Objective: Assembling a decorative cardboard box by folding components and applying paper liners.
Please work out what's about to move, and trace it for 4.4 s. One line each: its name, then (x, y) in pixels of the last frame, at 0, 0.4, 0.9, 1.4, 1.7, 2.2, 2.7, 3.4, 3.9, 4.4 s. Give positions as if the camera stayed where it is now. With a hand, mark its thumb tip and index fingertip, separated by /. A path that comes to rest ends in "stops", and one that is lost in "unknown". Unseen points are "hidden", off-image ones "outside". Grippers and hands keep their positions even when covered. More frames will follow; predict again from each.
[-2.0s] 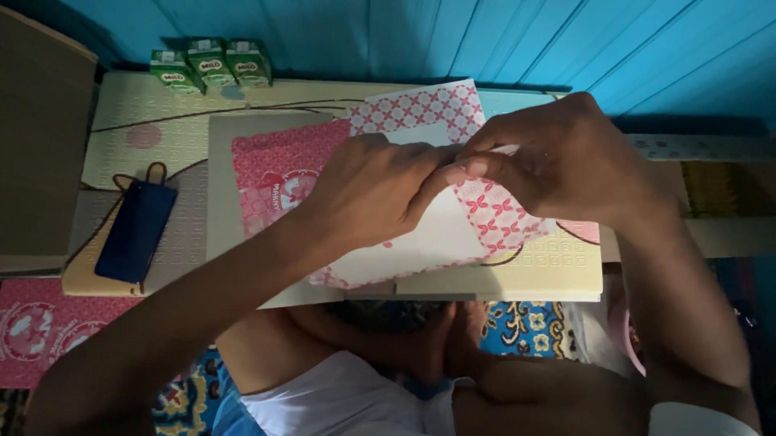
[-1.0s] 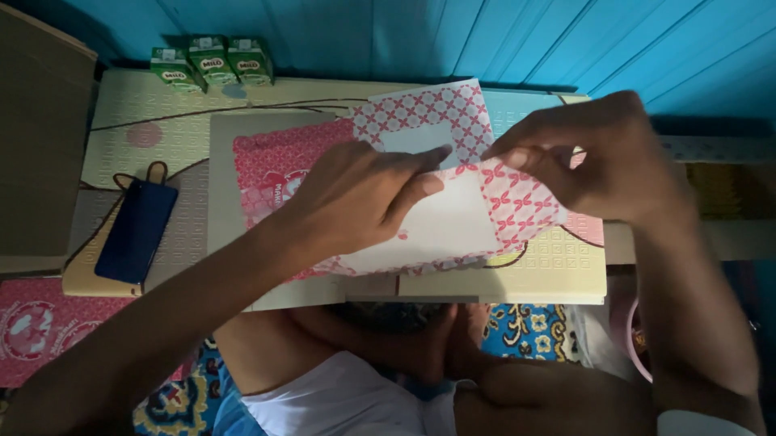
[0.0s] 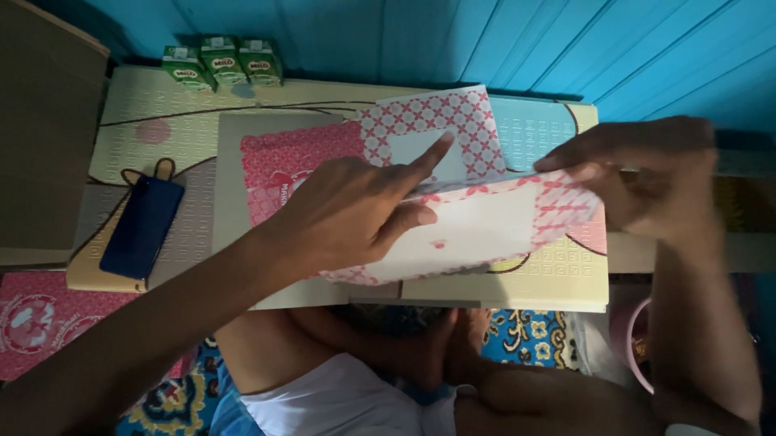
pink-and-white patterned cardboard box blank: (467, 228) (477, 222) (481, 219) (486, 217) (471, 202) (417, 183) (399, 189) (487, 165) (495, 162) (400, 163)
left hand: (425, 209)/(439, 133) (422, 211)/(426, 137) (381, 190)/(399, 147) (367, 204)/(385, 156) (309, 201)/(323, 118) (307, 229)/(328, 197) (420, 232)/(401, 161) (389, 284)/(349, 244) (324, 182)/(330, 151) (334, 107)/(341, 79)
right hand: (564, 170)/(562, 166) (582, 166)/(580, 162) (621, 149)/(618, 150) (636, 156)/(645, 142) (636, 140)/(638, 144) (510, 171)/(503, 164) (456, 235)/(452, 155) (603, 125)/(593, 111) (653, 291)/(636, 273) (425, 272)/(427, 274)

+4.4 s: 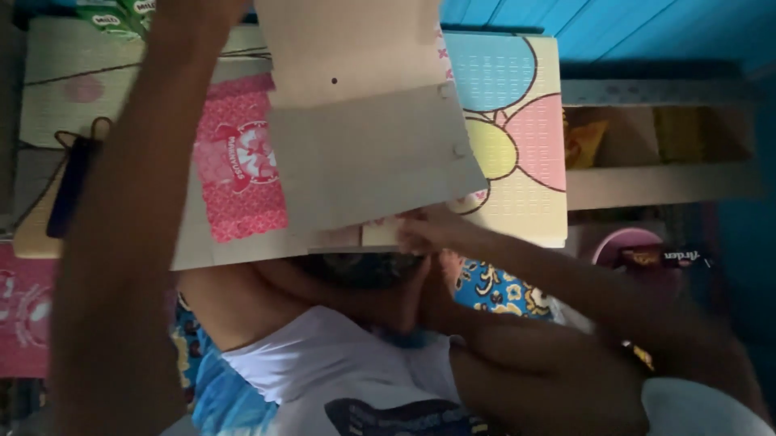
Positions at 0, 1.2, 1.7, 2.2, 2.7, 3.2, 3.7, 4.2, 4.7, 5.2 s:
pink-and-white patterned cardboard box blank: (361, 103) (382, 205) (382, 205) (382, 205) (382, 205) (354, 154) (351, 156) (356, 158) (343, 150) (338, 149)
left hand: (274, 34)/outside (299, 285)/(296, 273) (300, 326)/(300, 316) (295, 331)/(295, 321) (311, 283)/(275, 268) (344, 272)/(353, 250) (336, 263)/(315, 233) (338, 254)/(297, 217) (331, 237)/(299, 214) (328, 233)/(295, 214)
right hand: (398, 221)/(402, 224) (464, 316)/(474, 327) (421, 309)/(434, 316) (399, 314)/(396, 300) (475, 250)/(504, 223) (430, 251)/(429, 246) (441, 240)/(451, 210) (445, 225)/(455, 193) (442, 202)/(444, 179) (450, 195)/(447, 171)

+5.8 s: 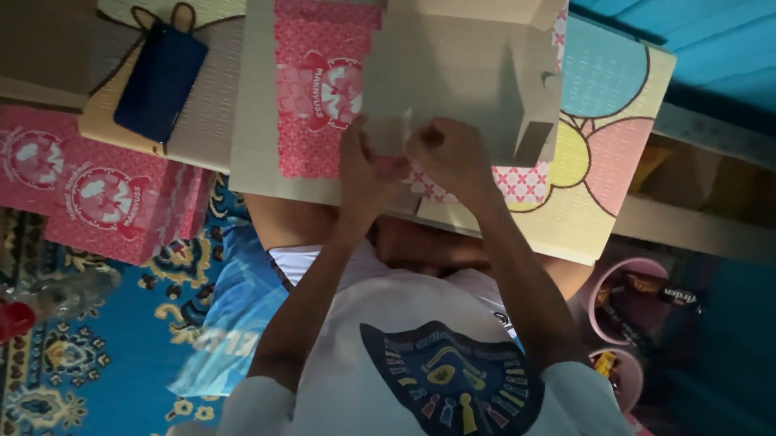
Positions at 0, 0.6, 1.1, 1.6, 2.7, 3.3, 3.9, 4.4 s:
left hand: (409, 165)/(362, 120) (379, 151)/(360, 140) (377, 149)/(375, 147) (391, 146)/(391, 149) (397, 141)/(399, 149) stops

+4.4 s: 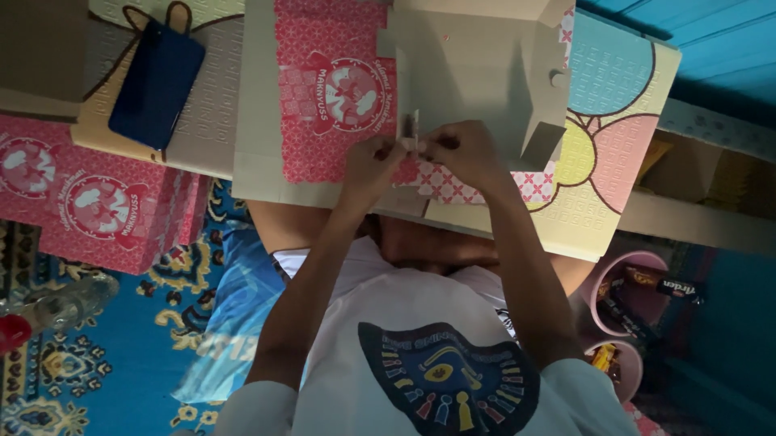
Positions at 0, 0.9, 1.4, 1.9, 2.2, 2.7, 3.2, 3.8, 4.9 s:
pink-and-white patterned cardboard box blank: (480, 63) (478, 65) (481, 65) (484, 66) (482, 66) (479, 65) (479, 67) (480, 71) (512, 68)
left hand: (399, 144)/(401, 151) (402, 143)/(404, 150) (402, 145)/(404, 146) (408, 152)/(410, 148) (418, 157)/(415, 151) (408, 152)/(407, 150) (412, 144)/(399, 133) (413, 136)/(403, 123) (431, 157)/(411, 124)
right hand: (427, 151)/(427, 145) (424, 151)/(423, 146) (425, 149)/(425, 145) (422, 147)/(423, 142) (419, 147)/(422, 144) (418, 143)/(421, 131) (480, 141)/(478, 132) (509, 217)/(513, 214) (584, 306)/(588, 323)

